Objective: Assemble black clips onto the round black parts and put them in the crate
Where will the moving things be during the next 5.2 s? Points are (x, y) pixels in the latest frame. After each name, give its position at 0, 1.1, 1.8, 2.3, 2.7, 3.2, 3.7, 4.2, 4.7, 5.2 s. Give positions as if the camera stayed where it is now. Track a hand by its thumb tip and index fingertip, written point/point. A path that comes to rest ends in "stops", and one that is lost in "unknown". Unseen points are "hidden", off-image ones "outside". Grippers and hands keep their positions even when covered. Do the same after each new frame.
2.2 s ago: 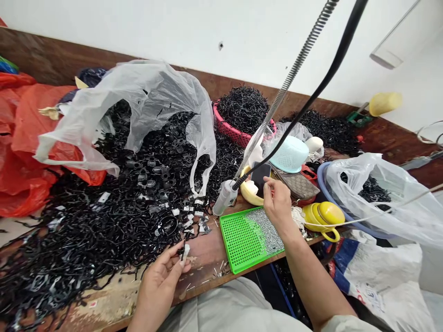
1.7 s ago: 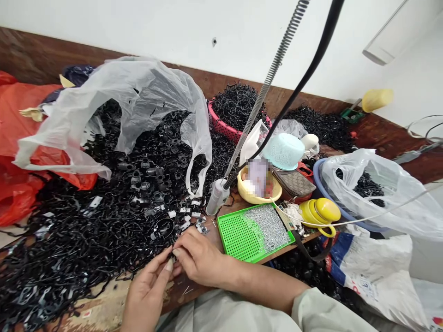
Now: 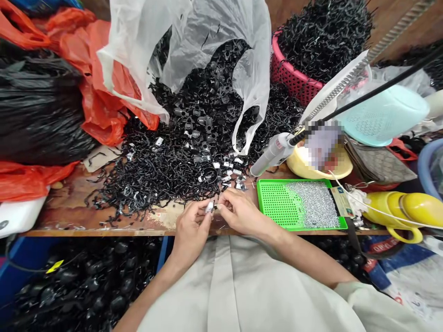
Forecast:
small black and white mechanism: (210, 207) (199, 213) (218, 216) (218, 190) (217, 203) (213, 225) (143, 241) (120, 250) (161, 234) (176, 232)
round black plastic shell: hidden hidden (167, 139) (207, 176) (203, 205) (212, 235) (149, 250) (129, 256) (166, 241) (180, 239)
thin bent black clip: hidden hidden hidden hidden hidden hidden hidden hidden (165, 226) (180, 225)
left hand: (210, 214)/(211, 202) (202, 219)/(205, 208) (176, 142)/(175, 140) (205, 174)/(205, 158) (201, 203)/(199, 193) (209, 229)/(215, 215) (151, 242)/(145, 237) (128, 252)/(124, 246) (166, 237)/(164, 229) (187, 235)/(180, 230)
right hand: (221, 207)/(221, 210) (208, 214)/(199, 214) (223, 225)/(220, 215) (218, 205)/(222, 192) (218, 212)/(218, 198) (215, 237)/(210, 221) (185, 234)/(179, 232) (151, 216)/(150, 216) (176, 236)/(174, 239) (183, 229)/(185, 228)

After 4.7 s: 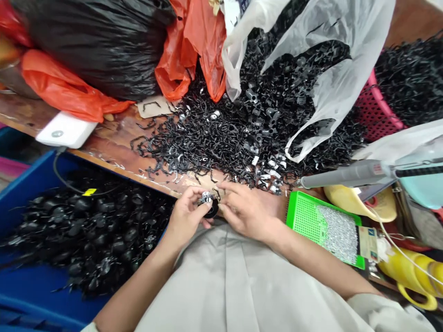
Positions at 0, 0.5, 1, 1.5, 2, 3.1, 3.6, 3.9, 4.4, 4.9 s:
small black and white mechanism: (206, 198) (220, 203) (212, 202) (238, 203) (244, 204) (232, 190) (224, 202) (224, 202) (222, 204) (220, 189)
round black plastic shell: (210, 207) (223, 211) (218, 212) (240, 212) (246, 215) (232, 193) (225, 204) (224, 205) (222, 207) (221, 192)
thin bent black clip: (216, 193) (227, 198) (229, 195) (231, 192) (236, 198) (220, 179) (212, 186) (209, 187) (211, 190) (204, 179)
thin bent black clip: hidden hidden (235, 190) (241, 189) (246, 195) (236, 177) (229, 185) (227, 185) (226, 186) hidden
left hand: (213, 203)/(208, 195) (231, 209)/(221, 202) (222, 208)/(215, 201) (246, 209)/(239, 202) (250, 210)/(245, 204) (235, 184)/(230, 182) (229, 191)/(223, 193) (227, 191)/(221, 193) (227, 193)/(221, 197) (221, 180)/(216, 180)
right hand: (225, 207)/(221, 208) (230, 202)/(229, 203) (239, 175)/(236, 175) (245, 196)/(250, 205) (250, 201)/(256, 211) (250, 206)/(243, 202) (248, 197)/(242, 193) (230, 172)/(220, 168) (239, 196)/(231, 198) (270, 160)/(265, 158)

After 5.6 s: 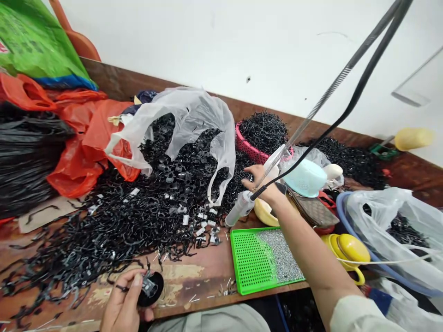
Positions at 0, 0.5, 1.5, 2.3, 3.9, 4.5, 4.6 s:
small black and white mechanism: (149, 286) (149, 290) (148, 289) hidden hidden (166, 286) (166, 286)
round black plastic shell: (150, 289) (149, 292) (150, 293) (178, 285) hidden (168, 291) (168, 291)
thin bent black clip: (121, 287) (123, 288) (124, 286) (158, 293) hidden hidden hidden
thin bent black clip: hidden (250, 169) (260, 233) (184, 268) hidden hidden hidden
black plastic cover clip: hidden hidden hidden hidden (192, 197) (206, 272) (207, 275)
left hand: (145, 277)/(144, 275) (146, 278)/(145, 276) (144, 279)/(144, 277) (169, 286)/(175, 275) unknown
right hand: (245, 180)/(247, 172) (246, 172)/(248, 167) (267, 216)/(263, 218) (186, 272)/(195, 271) (194, 199)/(190, 197) (212, 267)/(205, 259) (204, 282)/(204, 267)

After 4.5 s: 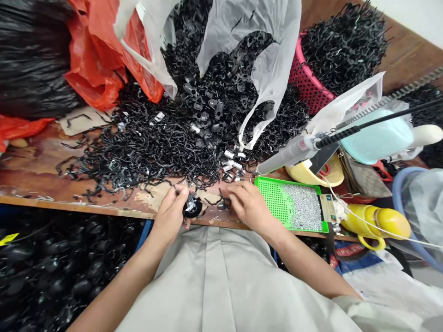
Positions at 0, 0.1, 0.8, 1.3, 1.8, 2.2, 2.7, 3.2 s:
round black plastic shell: (192, 207) (192, 206) (203, 211) (200, 207) (203, 214) (204, 238) (213, 198) (252, 216)
black plastic cover clip: (226, 201) (226, 203) (204, 207) (201, 204) (204, 209) (205, 229) (210, 192) (250, 209)
gray electric screwdriver: (289, 154) (289, 154) (289, 154) (289, 154) (289, 154) (289, 154) (289, 154) (305, 139)
left hand: (191, 191)/(190, 194) (191, 190)/(190, 194) (196, 194)/(210, 192) (203, 214)/(203, 193) (209, 220)/(208, 200) (204, 238)/(212, 226) (214, 201)/(210, 185) (262, 216)/(249, 204)
right hand: (232, 199)/(225, 191) (223, 207)/(224, 197) (206, 224)/(201, 186) (217, 206)/(211, 203) (209, 212)/(207, 206) (217, 233)/(217, 234) (246, 199)/(237, 204) (282, 166)/(294, 141)

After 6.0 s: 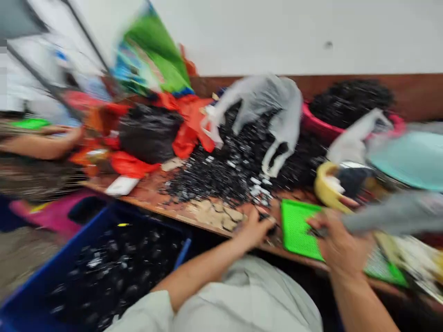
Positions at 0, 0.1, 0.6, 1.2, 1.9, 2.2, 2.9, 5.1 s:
round black plastic shell: (265, 220) (271, 221) (272, 221) (272, 220) (271, 219) (272, 220) (286, 223) (269, 224)
black plastic cover clip: hidden hidden (267, 213) (267, 211) (267, 212) (268, 211) (281, 213) hidden
gray electric screwdriver: hidden (380, 207) (339, 195) (336, 192) (325, 192) (319, 195) (395, 199) (368, 195)
left hand: (277, 223)/(269, 218) (279, 216)/(272, 215) (280, 217)/(272, 214) (276, 214)/(271, 213) (277, 216)/(270, 213) (280, 214)/(271, 215) (292, 219)/(282, 213) (270, 210)/(269, 217)

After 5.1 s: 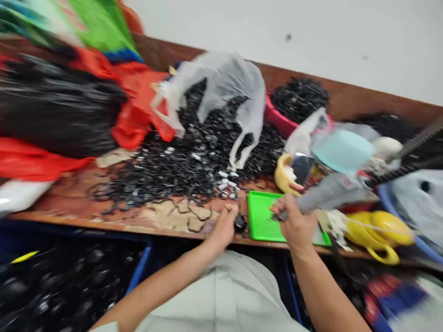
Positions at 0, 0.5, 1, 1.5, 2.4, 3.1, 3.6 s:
round black plastic shell: (239, 223) (245, 223) (245, 224) (246, 225) (253, 224) (249, 223) (248, 222)
gray electric screwdriver: (325, 194) (299, 179) (289, 179) (294, 181) (330, 204) (303, 185) (312, 185)
left hand: (240, 209)/(239, 216) (246, 208)/(243, 214) (247, 211)/(244, 213) (248, 213)/(244, 214) (260, 215)/(252, 214) (262, 231)/(252, 216) (259, 230)/(249, 218)
right hand: (290, 195)/(291, 186) (268, 186)/(270, 178) (262, 185)/(263, 179) (268, 188)/(268, 183) (305, 206)/(309, 202) (269, 191)/(269, 185) (277, 188)/(278, 181)

